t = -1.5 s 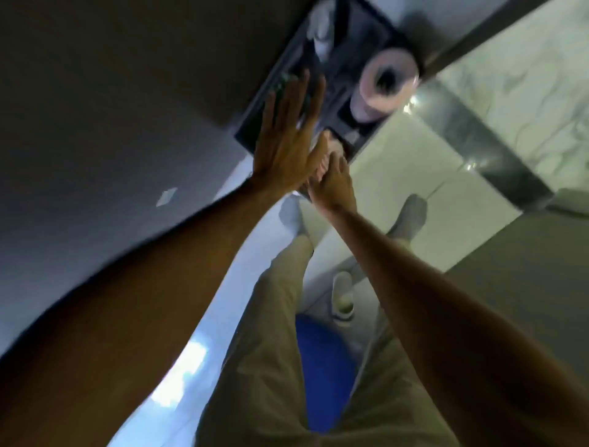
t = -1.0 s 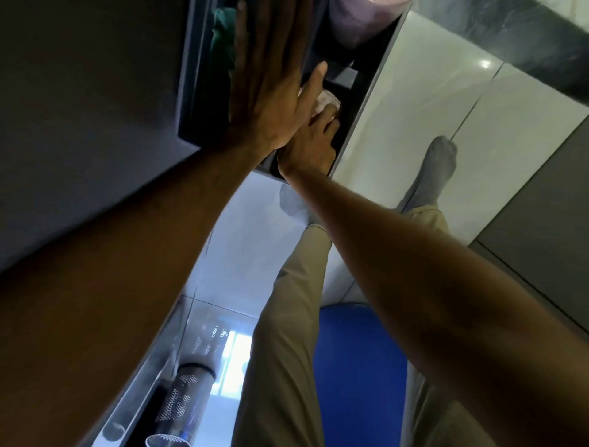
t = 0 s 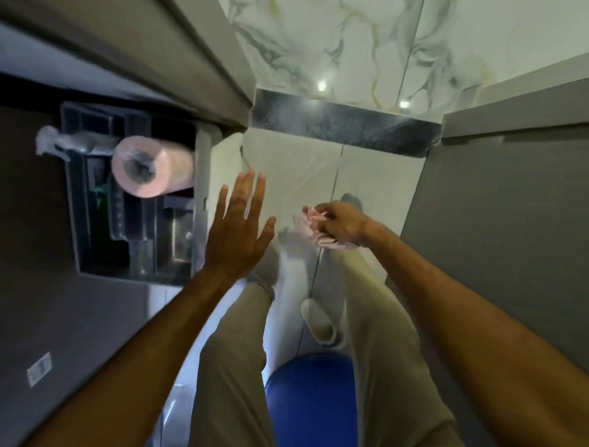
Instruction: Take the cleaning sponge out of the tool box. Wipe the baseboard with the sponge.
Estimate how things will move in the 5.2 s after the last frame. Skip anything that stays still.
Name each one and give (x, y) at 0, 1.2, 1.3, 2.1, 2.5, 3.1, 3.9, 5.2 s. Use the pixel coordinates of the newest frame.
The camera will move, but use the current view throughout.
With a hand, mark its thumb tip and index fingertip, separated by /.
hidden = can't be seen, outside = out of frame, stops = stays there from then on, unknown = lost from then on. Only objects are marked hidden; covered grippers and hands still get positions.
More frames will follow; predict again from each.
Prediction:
pink and white cleaning sponge cloth: (318, 229) (279, 112) (300, 120) (269, 109) (287, 103) (289, 96) (335, 133) (386, 142)
left hand: (275, 211)/(260, 172) (280, 159)/(271, 143) (279, 160)/(270, 143) (272, 162)/(258, 145) (275, 162)/(260, 146) (289, 161)/(276, 144) (299, 157)/(291, 138) (331, 158)/(327, 136)
right hand: (324, 216)/(318, 216) (279, 130)/(276, 111) (294, 136)/(288, 117) (263, 126)/(260, 104) (276, 117)/(278, 94) (278, 105)/(282, 83) (325, 148)/(329, 128) (376, 144)/(392, 133)

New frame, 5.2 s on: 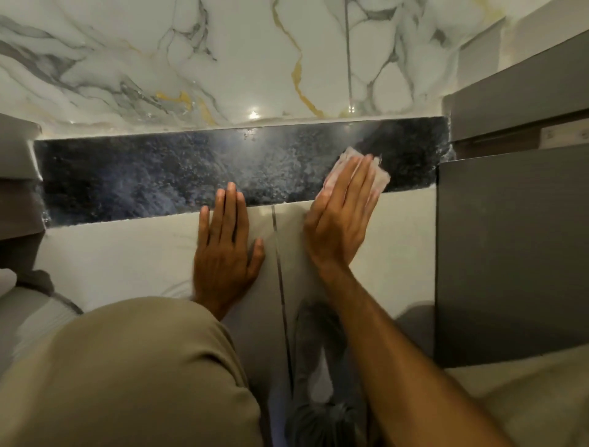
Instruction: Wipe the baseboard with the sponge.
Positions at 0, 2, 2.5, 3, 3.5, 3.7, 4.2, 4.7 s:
pink and white cleaning sponge cloth: (356, 177) (385, 223) (340, 188) (291, 151) (188, 189) (181, 159) (102, 164) (60, 137)
left hand: (257, 234)/(235, 194) (265, 233)/(245, 193) (266, 231)/(244, 190) (260, 233)/(239, 193) (176, 258)/(130, 238) (160, 263)/(112, 242) (142, 285)/(94, 270) (145, 286)/(96, 270)
right hand: (337, 186)/(362, 156) (367, 238)/(391, 234) unknown

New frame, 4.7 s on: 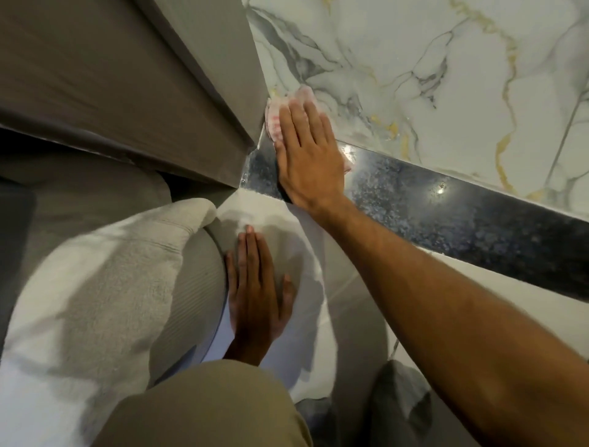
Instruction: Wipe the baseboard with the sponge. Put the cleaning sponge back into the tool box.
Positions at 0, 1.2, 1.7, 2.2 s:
pink and white cleaning sponge cloth: (296, 124) (365, 364) hidden outside
left hand: (282, 270)/(251, 237) (336, 345)/(294, 264) unknown
right hand: (283, 139)/(294, 101) (382, 382)/(373, 358) unknown

